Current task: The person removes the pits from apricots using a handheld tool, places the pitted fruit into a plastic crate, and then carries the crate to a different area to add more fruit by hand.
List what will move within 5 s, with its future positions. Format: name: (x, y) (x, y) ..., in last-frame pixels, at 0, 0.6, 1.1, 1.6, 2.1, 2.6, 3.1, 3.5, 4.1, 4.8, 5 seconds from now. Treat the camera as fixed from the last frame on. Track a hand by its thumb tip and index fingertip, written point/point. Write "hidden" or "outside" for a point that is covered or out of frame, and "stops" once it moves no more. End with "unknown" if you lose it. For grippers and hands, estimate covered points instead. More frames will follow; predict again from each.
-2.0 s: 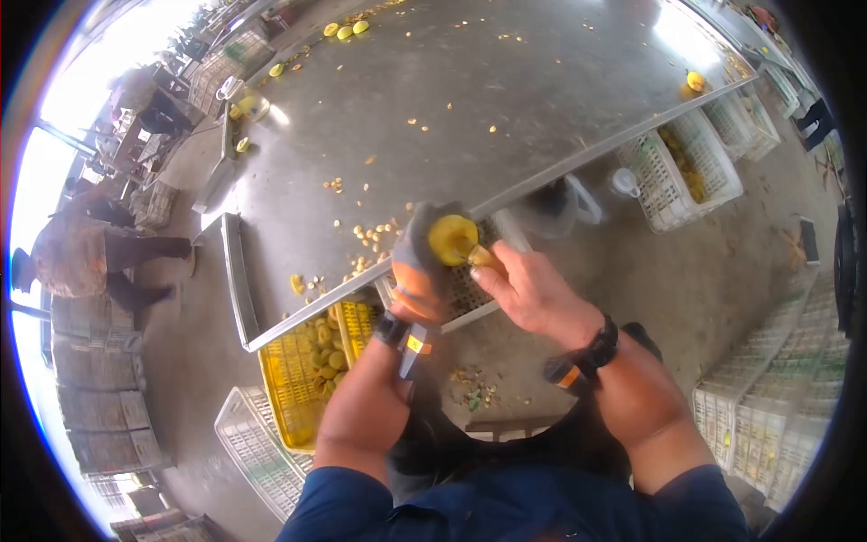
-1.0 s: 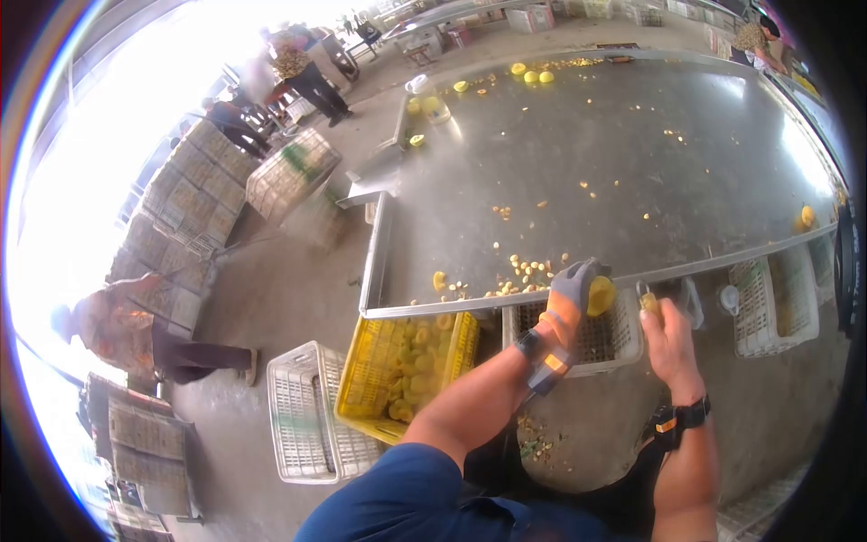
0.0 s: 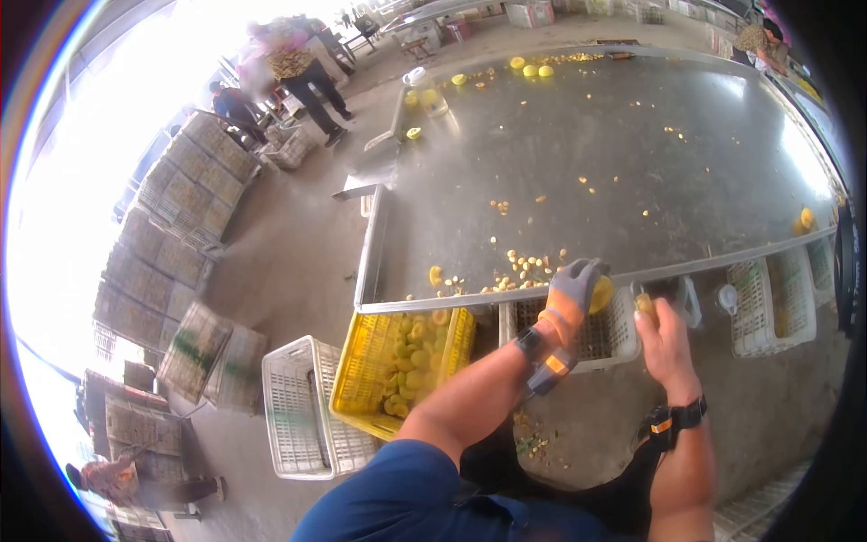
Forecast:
yellow apricot half: (601, 293) (577, 277) (464, 320) (402, 339) hidden hidden hidden hidden hidden hidden hidden
wooden-handled pitting tool: (643, 305) (647, 305) (661, 308) (654, 339) (694, 347) hidden hidden hidden hidden hidden hidden
left hand: (596, 269)/(606, 267) (568, 265)/(577, 248) (427, 356)/(422, 344) (374, 342)/(383, 344) (424, 311)/(434, 299) (528, 302)/(532, 300) (515, 292)/(517, 297) (530, 292)/(531, 294) (544, 304)/(542, 305) (549, 313)/(546, 310) (550, 314)/(548, 309)
right hand: (641, 311)/(649, 316) (643, 309)/(652, 317) (657, 316)/(663, 328) (651, 343)/(658, 353) (693, 344)/(690, 363) (688, 331)/(686, 350) (664, 340)/(663, 358) (666, 338)/(665, 354) (672, 339)/(670, 353) stops

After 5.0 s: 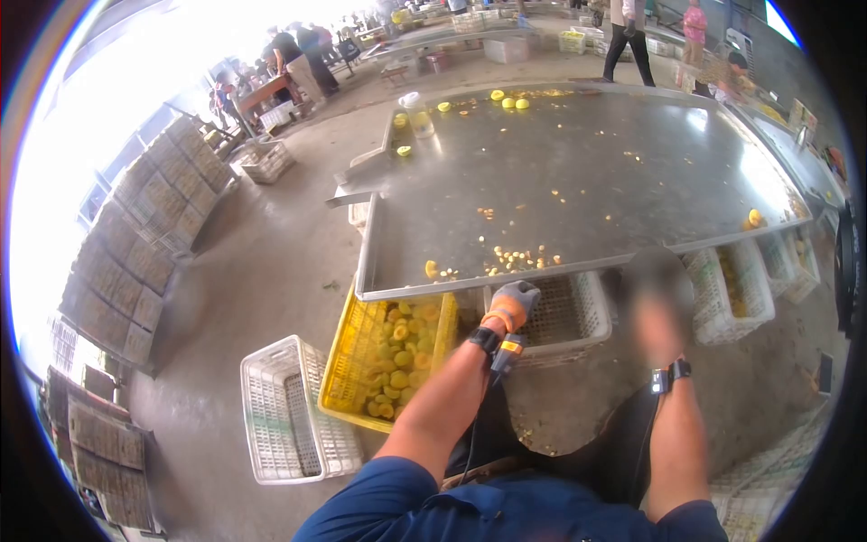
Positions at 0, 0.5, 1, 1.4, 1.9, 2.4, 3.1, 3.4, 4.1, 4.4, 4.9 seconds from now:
left hand: (538, 290)/(534, 290) (540, 293)/(535, 294) (542, 296)/(537, 296) (540, 298)/(536, 297) stops

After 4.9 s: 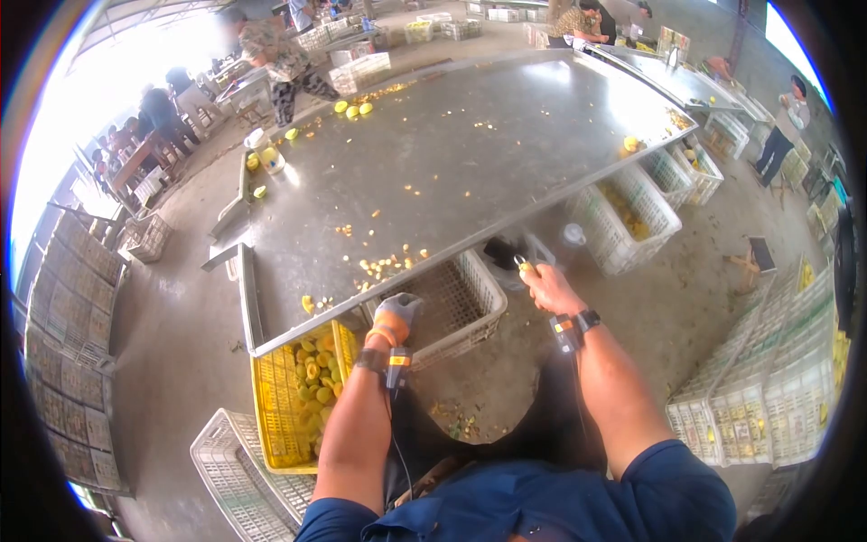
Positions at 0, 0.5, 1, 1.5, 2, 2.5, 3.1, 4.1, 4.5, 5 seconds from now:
wooden-handled pitting tool: (526, 268) (526, 269) (526, 267) (526, 268) (526, 268) (525, 268) (525, 269) (512, 249) (496, 191) (477, 202)
left hand: (418, 303)/(417, 302) (418, 303)/(416, 302) (420, 302)/(419, 303) (421, 302)/(419, 303) (422, 301)/(420, 301) (416, 302)/(417, 303) (415, 303)/(416, 303) (429, 263)/(433, 258) (437, 246)/(437, 239) (435, 239)/(435, 232)
right hand: (522, 272)/(530, 284) (522, 271)/(531, 284) (523, 271)/(532, 284) (523, 271)/(531, 284) (522, 272)/(530, 284) (524, 271)/(532, 285) (524, 272)/(531, 287) (510, 255)/(521, 259) (490, 196)/(501, 197) (477, 207)/(485, 205)

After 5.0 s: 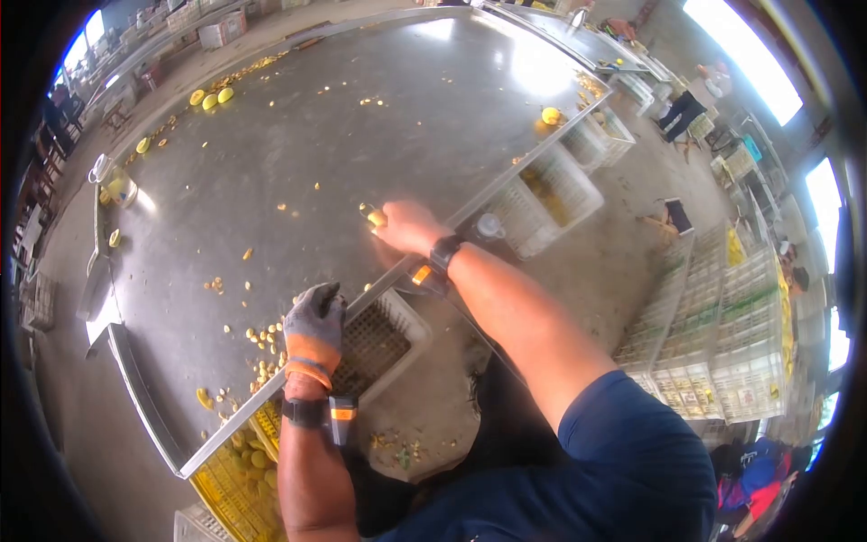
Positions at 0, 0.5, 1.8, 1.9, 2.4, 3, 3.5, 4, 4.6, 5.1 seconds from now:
right hand: (379, 229)/(389, 222) (414, 243)/(419, 247) (398, 274)/(407, 274) (395, 274)/(403, 274) (389, 271)/(398, 271) (393, 271)/(401, 270) stops

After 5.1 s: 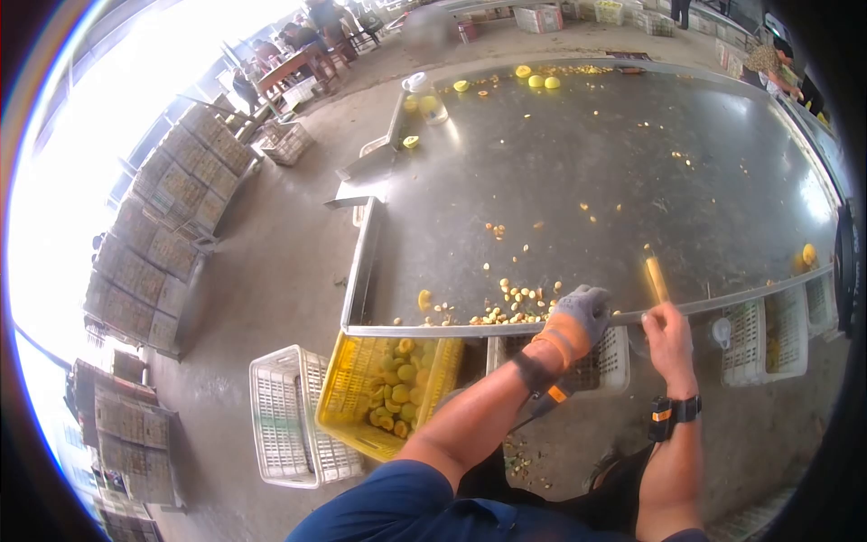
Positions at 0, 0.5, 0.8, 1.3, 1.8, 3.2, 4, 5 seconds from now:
left hand: (605, 311)/(606, 297) (604, 310)/(606, 297) (604, 310)/(606, 297) (604, 309)/(606, 296) (601, 305)/(603, 291) (592, 298)/(596, 284) stops

